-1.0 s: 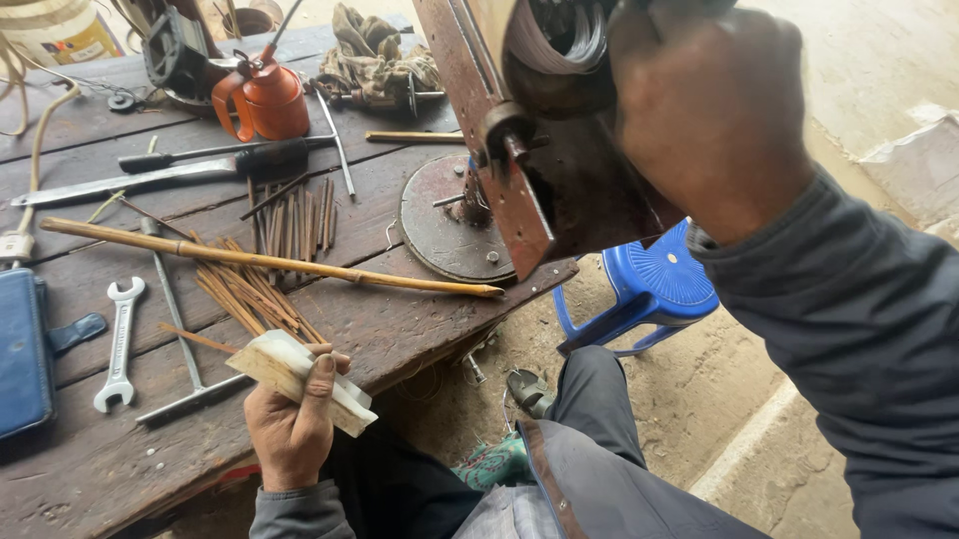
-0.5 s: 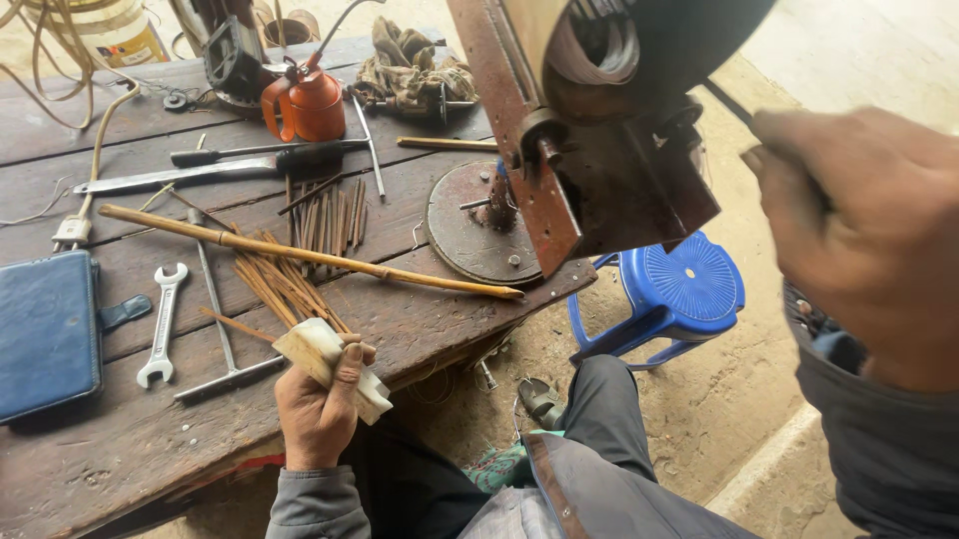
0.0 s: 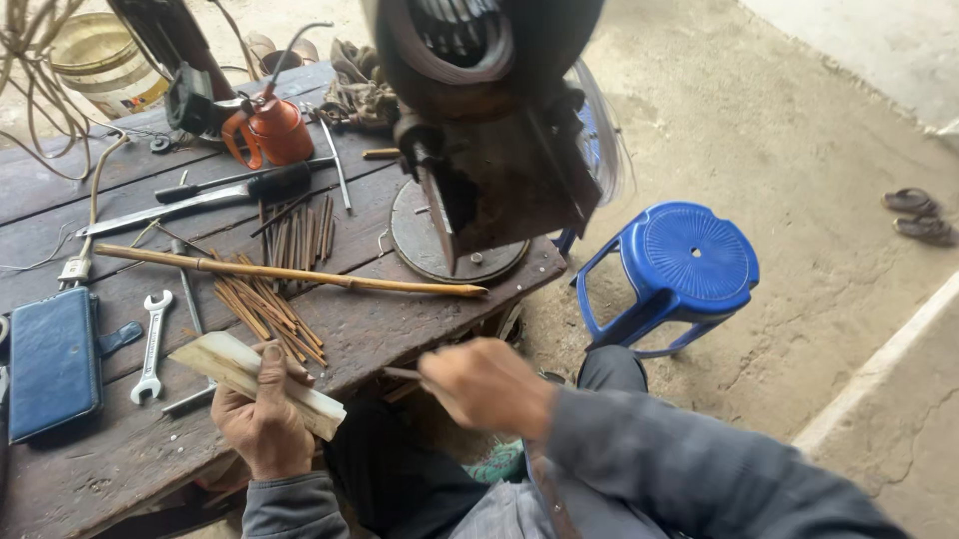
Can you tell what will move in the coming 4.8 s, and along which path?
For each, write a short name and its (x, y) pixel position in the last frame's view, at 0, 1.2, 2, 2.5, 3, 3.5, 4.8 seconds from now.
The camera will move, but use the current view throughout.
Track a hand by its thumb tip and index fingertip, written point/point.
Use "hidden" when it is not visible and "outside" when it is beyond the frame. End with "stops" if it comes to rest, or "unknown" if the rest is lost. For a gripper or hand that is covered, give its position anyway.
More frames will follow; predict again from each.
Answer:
stained white insulation sheet bundle: (258, 383) (466, 213) (277, 209) (171, 127) (170, 43) (109, 273) (391, 268)
cylindrical motor housing on swivel stand: (479, 82) (561, 169) (427, 172) (422, 74) (439, 6) (511, 56) (511, 56)
short dark brown stick: (405, 374) (520, 328) (421, 297) (365, 279) stops
left hand: (278, 349)/(279, 344) (479, 241)/(441, 191) (346, 214)/(326, 174) (245, 121)/(220, 119) (256, 37)/(224, 26) (216, 258)/(186, 242) (429, 288)/(428, 256)
right hand: (423, 385)/(435, 378) (557, 356)/(564, 334) (384, 313)/(360, 288) (387, 362)/(341, 328) (686, 135)/(684, 98) (610, 301)/(600, 260) (462, 109)/(489, 114)

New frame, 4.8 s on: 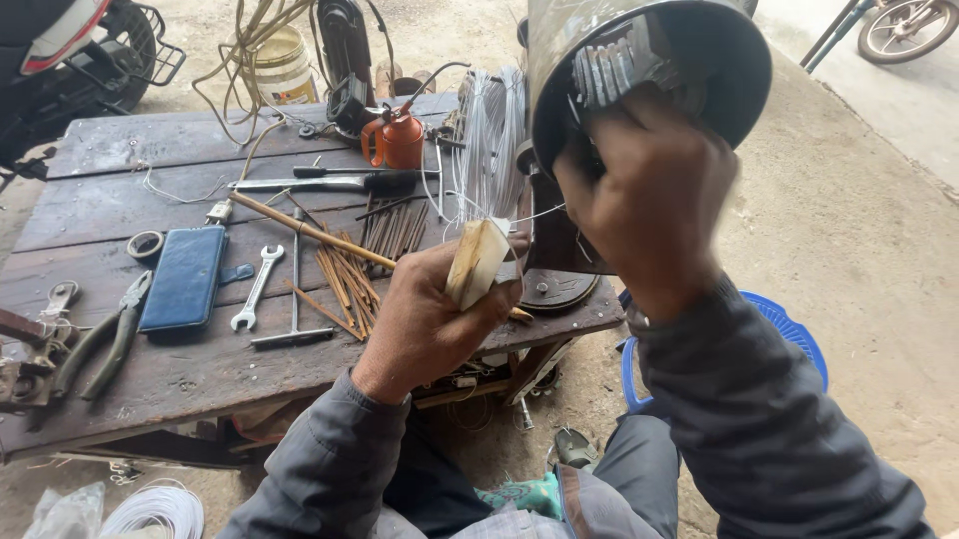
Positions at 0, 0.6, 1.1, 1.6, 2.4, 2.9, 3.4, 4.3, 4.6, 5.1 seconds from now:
stained white insulation sheet bundle: (479, 265) (260, 308) (340, 302) (442, 297) (419, 371) (486, 309) (661, 230) hidden hidden hidden
cylindrical motor housing on swivel stand: (622, 105) (622, 105) (566, 231) (585, 210) (625, 165) stops
short thin grey-brown stick: hidden (477, 314) (437, 276) stops
left hand: (505, 290)/(511, 263) (306, 310)/(288, 266) (398, 312)/(369, 270) (515, 341)/(485, 294) (447, 375)/(453, 351) (535, 327)/(545, 314) (581, 307)/(551, 212) (562, 233)/(570, 151) (439, 262)/(432, 209) (391, 156)/(387, 132)
right hand: (575, 150)/(597, 159) (465, 310)/(475, 304) (642, 270)/(685, 263) unknown

